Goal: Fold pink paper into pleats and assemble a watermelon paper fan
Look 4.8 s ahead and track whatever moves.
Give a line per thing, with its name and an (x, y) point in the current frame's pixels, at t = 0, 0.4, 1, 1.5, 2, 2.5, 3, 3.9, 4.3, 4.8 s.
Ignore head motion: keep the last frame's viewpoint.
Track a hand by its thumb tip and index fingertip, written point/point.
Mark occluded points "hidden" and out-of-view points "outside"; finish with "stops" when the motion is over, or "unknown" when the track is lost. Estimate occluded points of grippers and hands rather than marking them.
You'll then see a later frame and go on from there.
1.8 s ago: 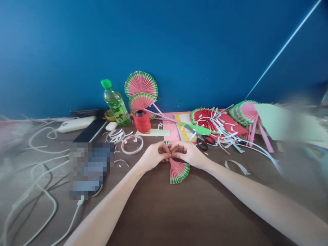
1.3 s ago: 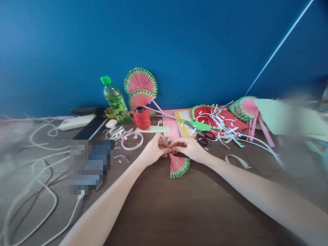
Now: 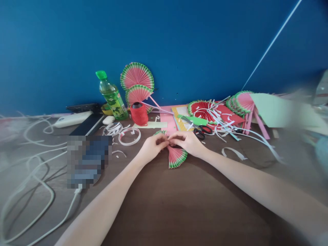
right hand: (170, 142)/(169, 142) (172, 142)/(170, 139) (171, 143)/(169, 145) (174, 135)/(171, 137) (169, 142)/(172, 146) (172, 142)/(173, 146) (171, 142)/(172, 145) (171, 145)/(174, 147) (172, 147)/(175, 150) (172, 145)/(172, 146)

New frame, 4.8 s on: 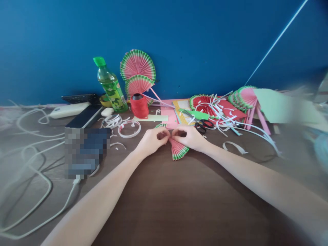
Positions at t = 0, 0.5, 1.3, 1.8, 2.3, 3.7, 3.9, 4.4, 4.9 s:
left hand: (168, 138)/(169, 139) (168, 138)/(170, 138) (165, 137)/(167, 138) (168, 135)/(169, 135) (168, 135)/(169, 135) (166, 133)/(166, 136) (168, 133)/(166, 135) (170, 134)/(169, 134) (169, 136)/(168, 129)

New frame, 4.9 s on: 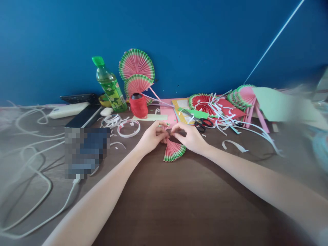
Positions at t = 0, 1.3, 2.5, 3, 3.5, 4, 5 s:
left hand: (168, 135)/(167, 128) (169, 137)/(168, 138) (170, 135)/(167, 135) (170, 136)/(166, 131) (171, 138)/(168, 134) (169, 137)/(167, 131) (166, 135)/(168, 134)

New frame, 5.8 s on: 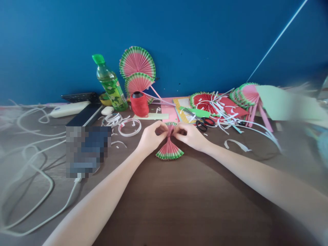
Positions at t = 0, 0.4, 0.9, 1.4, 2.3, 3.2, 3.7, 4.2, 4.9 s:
white tape roll: (130, 127) (130, 127) (130, 127) (130, 127) (135, 120) (168, 122) (169, 120) (168, 121) (165, 124)
left hand: (167, 133)/(167, 132) (166, 131)/(163, 129) (164, 130)/(161, 128) (166, 130)/(161, 136) (138, 123)/(138, 122) (170, 134)/(171, 118) (170, 135)/(176, 122) (170, 134)/(176, 123) (170, 132)/(173, 124)
right hand: (175, 136)/(175, 138) (176, 138)/(178, 140) (176, 135)/(175, 138) (176, 133)/(172, 136) (177, 132)/(173, 133) (177, 131)/(171, 116) (178, 128)/(175, 111) (177, 128)/(174, 115) (182, 119)/(185, 121)

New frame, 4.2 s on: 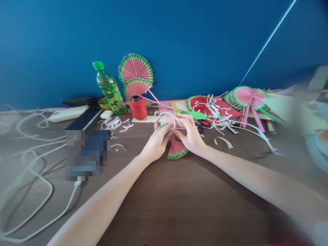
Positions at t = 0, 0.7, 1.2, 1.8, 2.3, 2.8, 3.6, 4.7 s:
pink and green pleated paper fan: (173, 143) (173, 143) (173, 143) (173, 143) (173, 143) (173, 143) (171, 143) (176, 129)
white tape roll: (166, 124) (163, 127) (163, 128) (163, 126) (160, 123) (145, 118) (144, 127) (144, 127)
thin strip of white tape: hidden hidden hidden hidden (175, 124) (181, 128) (196, 147) hidden
left hand: (168, 136)/(173, 126) (168, 134)/(170, 126) (164, 134)/(170, 132) (162, 129)/(168, 131) (159, 126)/(164, 124) (144, 121)/(150, 122) (172, 136)/(165, 142) (177, 133)/(181, 131)
right hand: (174, 130)/(172, 118) (179, 121)/(181, 123) (181, 113)/(187, 114) (185, 109)/(190, 109) (180, 115)/(183, 115) (186, 108)/(191, 108) (175, 140)/(169, 137) (180, 116)/(176, 103)

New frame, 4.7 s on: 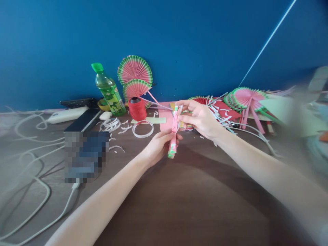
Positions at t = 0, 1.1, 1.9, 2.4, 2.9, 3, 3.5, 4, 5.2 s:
pink and green pleated paper fan: (174, 132) (176, 132) (175, 134) (175, 133) (174, 133) (173, 133) (174, 134) (176, 136) (178, 139)
left hand: (176, 135)/(180, 133) (179, 136)/(179, 137) (182, 140)/(180, 137) (180, 135)/(180, 137) (178, 133)/(177, 140) (178, 133)/(177, 141) (179, 134)/(177, 142) (181, 136)/(184, 134) (181, 137)/(182, 147)

